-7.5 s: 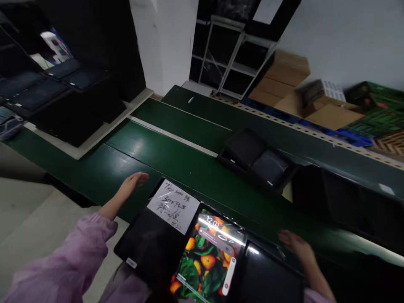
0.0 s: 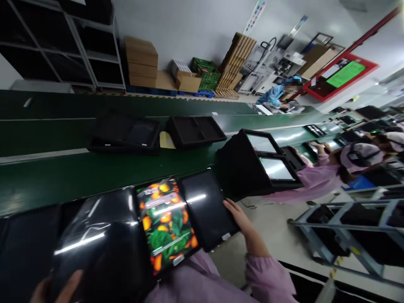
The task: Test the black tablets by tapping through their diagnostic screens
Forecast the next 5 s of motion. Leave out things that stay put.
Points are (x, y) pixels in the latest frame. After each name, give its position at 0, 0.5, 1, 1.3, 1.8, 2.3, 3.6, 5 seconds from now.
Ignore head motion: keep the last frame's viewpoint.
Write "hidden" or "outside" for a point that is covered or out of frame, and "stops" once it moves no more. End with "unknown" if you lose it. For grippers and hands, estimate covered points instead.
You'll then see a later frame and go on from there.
black tablet with fruit wallpaper: (167, 226) (204, 189) (196, 187) (199, 187) stops
black tablet with road wallpaper: (210, 209) (213, 192) (215, 182) (216, 183) (215, 183) (217, 183) (219, 182) (224, 183)

